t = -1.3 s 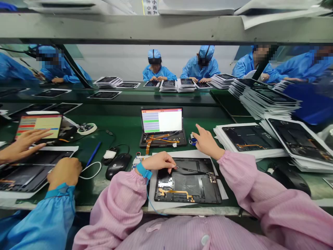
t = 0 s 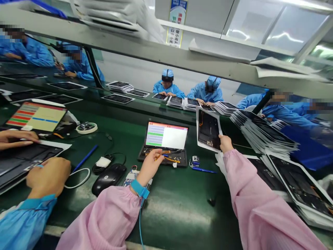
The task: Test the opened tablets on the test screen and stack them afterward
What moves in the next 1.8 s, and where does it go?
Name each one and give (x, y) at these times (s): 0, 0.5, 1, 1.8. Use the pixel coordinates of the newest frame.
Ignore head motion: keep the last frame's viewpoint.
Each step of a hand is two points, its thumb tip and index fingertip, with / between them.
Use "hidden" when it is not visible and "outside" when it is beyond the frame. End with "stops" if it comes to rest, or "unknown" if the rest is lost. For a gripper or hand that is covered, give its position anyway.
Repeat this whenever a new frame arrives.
opened tablet on white sheet: (209, 129) (202, 136) stops
opened tablet on white sheet: (266, 175) (266, 175) (266, 175) (262, 196)
left hand: (164, 156)/(162, 150) (167, 163)/(168, 157) (230, 183)/(228, 183) (220, 186)/(219, 191)
right hand: (221, 127)/(219, 128) (245, 143)/(239, 139) (248, 188)/(247, 189) (284, 202)/(270, 196)

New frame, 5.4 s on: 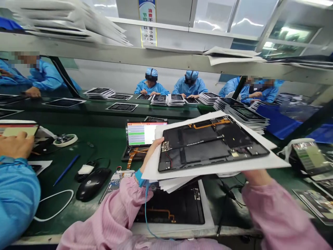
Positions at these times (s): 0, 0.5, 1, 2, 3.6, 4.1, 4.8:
stack of opened tablets with white sheets: (211, 147) (201, 151) (195, 120) hidden (176, 128) stops
orange flex test cable: (142, 177) (142, 177) (142, 177) (142, 177) (142, 177) (145, 176) (150, 175)
left hand: (164, 147)/(162, 139) (187, 170)/(175, 153) (199, 199)/(198, 186) (197, 194)/(194, 190) unknown

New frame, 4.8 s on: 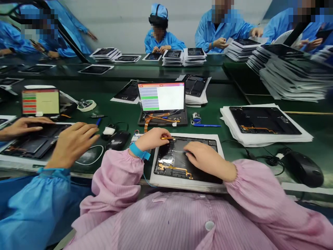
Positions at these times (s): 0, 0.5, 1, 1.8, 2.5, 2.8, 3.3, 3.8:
orange flex test cable: (165, 138) (174, 143) (176, 144) (177, 146) (176, 145) (177, 144) (162, 148) (162, 148)
left hand: (169, 141)/(172, 139) (172, 142)/(175, 143) (173, 143)/(175, 145) (173, 145)/(176, 146) (174, 146)/(175, 147) (174, 146)/(175, 147) (161, 116)/(160, 106) (162, 114)/(160, 99)
right hand: (188, 154)/(183, 153) (176, 153)/(178, 150) (179, 146)/(177, 143) (180, 146)/(179, 148) stops

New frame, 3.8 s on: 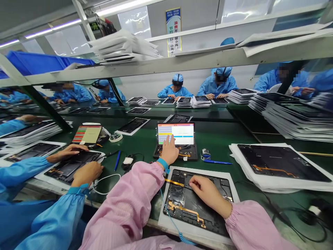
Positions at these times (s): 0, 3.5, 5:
black plug-in test cable: (273, 207) hidden (245, 206)
left hand: (176, 148)/(175, 136) (154, 201)/(159, 196) (218, 175)/(208, 177)

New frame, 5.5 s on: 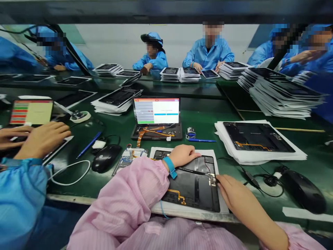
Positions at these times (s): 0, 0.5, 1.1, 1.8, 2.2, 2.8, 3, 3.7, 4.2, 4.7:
left hand: (201, 155)/(192, 157) (161, 124)/(157, 117) (172, 128)/(169, 119) (156, 127)/(154, 117) (154, 127)/(153, 117) (160, 132)/(155, 126) (172, 141)/(171, 132) (200, 154)/(193, 156) stops

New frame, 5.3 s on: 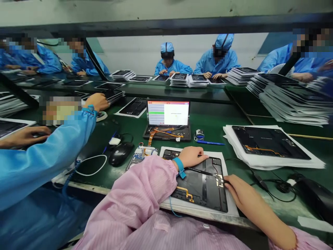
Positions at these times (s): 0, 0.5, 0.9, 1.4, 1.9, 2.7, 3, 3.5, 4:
black plug-in test cable: (227, 181) (227, 183) (231, 188) (231, 181) (239, 175) (227, 179) (229, 178) (227, 178) (226, 176)
right hand: (227, 184)/(223, 183) (227, 187)/(222, 182) (229, 181)/(224, 169) (231, 183)/(223, 165) (241, 182)/(238, 171) (230, 176)/(225, 178) (231, 176)/(224, 174) (227, 174)/(223, 174) (223, 173)/(221, 177)

